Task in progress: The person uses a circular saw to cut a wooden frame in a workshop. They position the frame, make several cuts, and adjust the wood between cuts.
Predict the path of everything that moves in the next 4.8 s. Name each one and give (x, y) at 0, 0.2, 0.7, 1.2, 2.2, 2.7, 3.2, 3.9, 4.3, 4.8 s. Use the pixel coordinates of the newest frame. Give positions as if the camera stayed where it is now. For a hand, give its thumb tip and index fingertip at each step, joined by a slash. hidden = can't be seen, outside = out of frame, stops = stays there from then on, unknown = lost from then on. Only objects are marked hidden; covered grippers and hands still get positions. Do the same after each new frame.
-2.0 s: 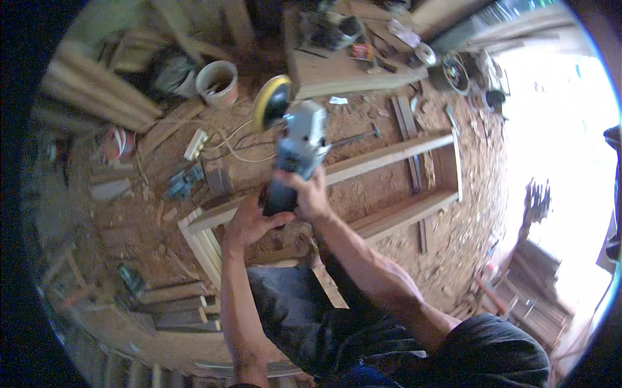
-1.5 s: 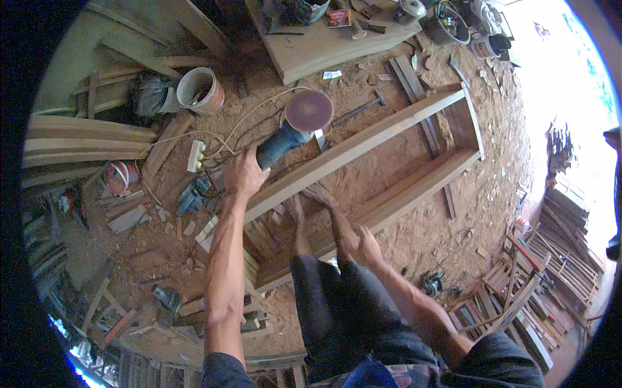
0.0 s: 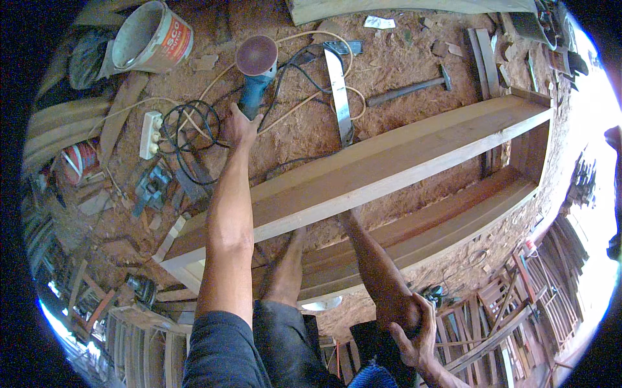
long rectangular brown wooden frame: (418, 247) (418, 247) (418, 247) (418, 247) (418, 247) (424, 229) (433, 267) (456, 319) (460, 336) (467, 309)
left hand: (260, 115)/(235, 103) (255, 114)/(234, 104) (345, 210)/(337, 169) (262, 221)/(257, 201) (302, 327)/(287, 320) (352, 271)/(343, 251) (358, 299)/(346, 289) (392, 366)/(385, 356) (392, 380)/(381, 367) (404, 360)/(387, 343)
right hand: (389, 328)/(418, 296) (383, 329)/(411, 300) (350, 337)/(373, 315) (353, 376)/(356, 370) (462, 254)/(466, 237) (442, 229)/(439, 217) (459, 268)/(462, 251) (480, 315)/(492, 293) (483, 335)/(495, 312) (492, 315)/(500, 290)

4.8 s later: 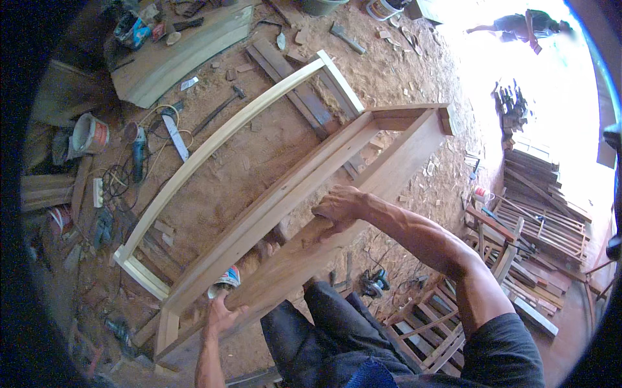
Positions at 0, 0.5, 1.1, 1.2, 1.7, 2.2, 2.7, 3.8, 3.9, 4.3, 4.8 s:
long rectangular brown wooden frame: (306, 247) (297, 242) (269, 200) (259, 190) (220, 120) (206, 98) (224, 130) (209, 166) stops
left hand: (248, 305)/(230, 290) (262, 302)/(242, 288) (213, 278)/(197, 266) (207, 272)/(190, 259) (167, 245)/(150, 216) (144, 202)/(136, 180) (166, 196)/(164, 180) (169, 232)/(163, 221) (178, 254)/(174, 246) (228, 303)/(221, 301) (250, 285)/(249, 287)
right hand: (326, 241)/(326, 214) (310, 234)/(318, 207) (273, 202)/(284, 177) (261, 186)/(266, 162) (292, 224)/(305, 215) (242, 204)/(262, 210) (258, 219)/(274, 228) (258, 245)/(272, 243) (259, 260)/(264, 258) (292, 237)/(295, 233) (253, 187)/(261, 184)

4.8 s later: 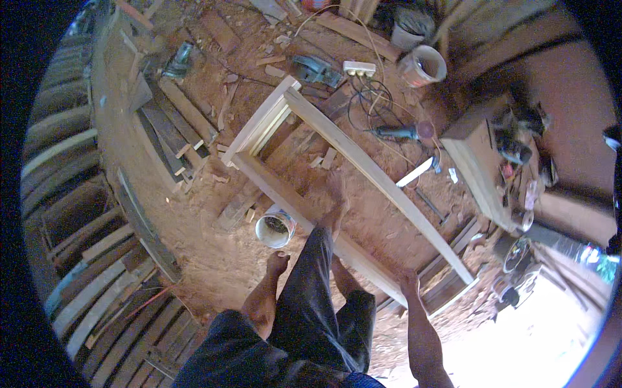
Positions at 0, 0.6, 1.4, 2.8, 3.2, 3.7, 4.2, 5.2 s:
long rectangular brown wooden frame: (381, 182) (379, 170) (373, 157) (346, 117) (347, 125) (365, 140) (365, 141) (363, 161)
triangular wooden saw guide jig: hidden hidden hidden hidden (138, 103) (138, 103) (135, 102) (224, 119)
left hand: (289, 256)/(282, 251) (302, 208)/(282, 215) (286, 201)/(271, 207) (234, 153)/(241, 160) (242, 153)/(244, 161) (248, 158)/(250, 167) (243, 158)/(246, 168) (244, 99)/(268, 100)
right hand: (398, 272)/(399, 276) (372, 184)/(384, 167) (363, 175)/(374, 157) (359, 161)/(366, 149) (262, 109)/(265, 105) (152, 92)/(157, 96) (141, 87)/(142, 92) (251, 48)/(251, 53)

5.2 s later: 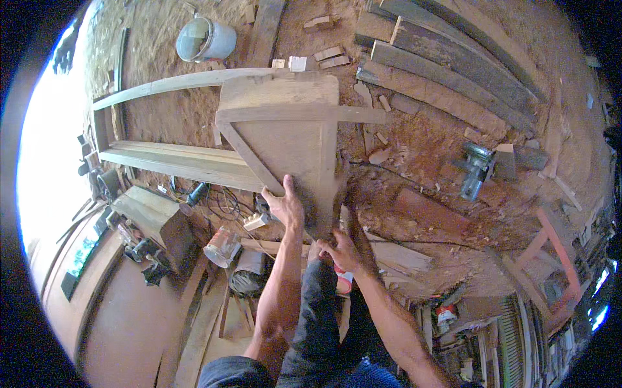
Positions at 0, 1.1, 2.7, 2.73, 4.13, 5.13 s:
triangular wooden saw guide jig: (287, 144) (271, 118) (271, 125) (271, 124) (264, 122) (262, 120)
blue-grey circular saw: (476, 169) (476, 169) (480, 162) (478, 161) (334, 92) (326, 93)
left hand: (289, 175)/(266, 183) (310, 184)/(264, 179) (267, 170)/(253, 179) (268, 170)/(255, 179) (267, 169)/(259, 179) (268, 169)/(260, 178)
right hand: (318, 240)/(326, 226) (414, 214)/(418, 210) (482, 174)/(483, 150) (482, 173)/(483, 149) (366, 126)/(357, 108) (356, 123)/(358, 115)

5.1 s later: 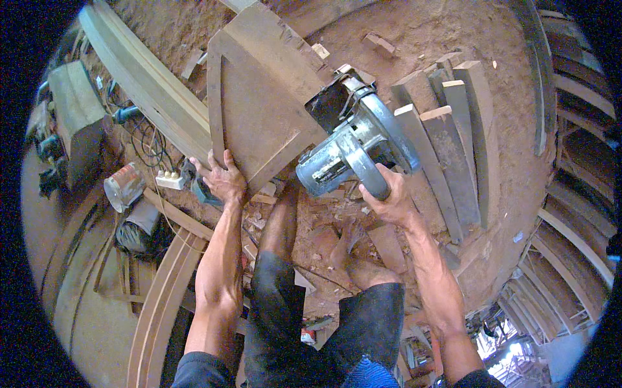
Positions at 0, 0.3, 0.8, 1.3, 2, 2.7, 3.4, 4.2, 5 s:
triangular wooden saw guide jig: (262, 102) (265, 99) (258, 99) (232, 96) (222, 94) (227, 99) (263, 125) (184, 197) (215, 184)
blue-grey circular saw: (358, 138) (357, 135) (354, 134) (359, 135) (361, 130) (363, 137) (444, 269) (385, 309) (384, 317)
left hand: (226, 151)/(209, 151) (228, 151)/(210, 152) (229, 156)/(211, 155) (223, 159)/(205, 162) (225, 161)/(205, 163) (228, 159)/(208, 163) (227, 176)/(213, 183) (170, 265)/(169, 270) (181, 271)/(176, 269)
right hand: (361, 187)/(368, 180) (361, 186)/(366, 176) (358, 187)/(364, 173) (349, 197)/(354, 174) (346, 189)/(349, 168) (344, 195)/(350, 162) (431, 301)/(441, 294) (378, 325)/(383, 320) (378, 328)/(383, 322)

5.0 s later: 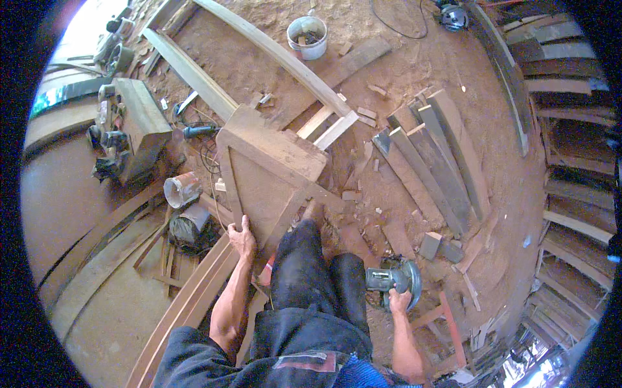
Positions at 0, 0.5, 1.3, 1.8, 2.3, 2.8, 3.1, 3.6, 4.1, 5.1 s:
triangular wooden saw guide jig: (267, 179) (233, 221) (269, 263) (236, 244) (187, 154) (157, 104) (147, 81) stops
blue-grey circular saw: (396, 279) (425, 238) (424, 154) (431, 151) (388, 59) outside (165, 3) (138, 51) (141, 73) (164, 51)
left hand: (244, 217)/(236, 224) (223, 249)/(222, 267) (268, 292)/(276, 309) (229, 277)/(239, 290) (152, 184)/(155, 196) (119, 102)/(117, 108) (135, 102)/(131, 112) (241, 132)/(248, 141) (283, 71)/(297, 77) (325, 52)/(337, 58)
right hand: (392, 290)/(395, 285) (426, 249)/(427, 243) (430, 164)/(430, 158) (435, 157)/(436, 148) (404, 72)/(402, 64) outside (169, 1)/outside (143, 40)/(141, 42) (145, 57)/(144, 62) (165, 44)/(164, 48)

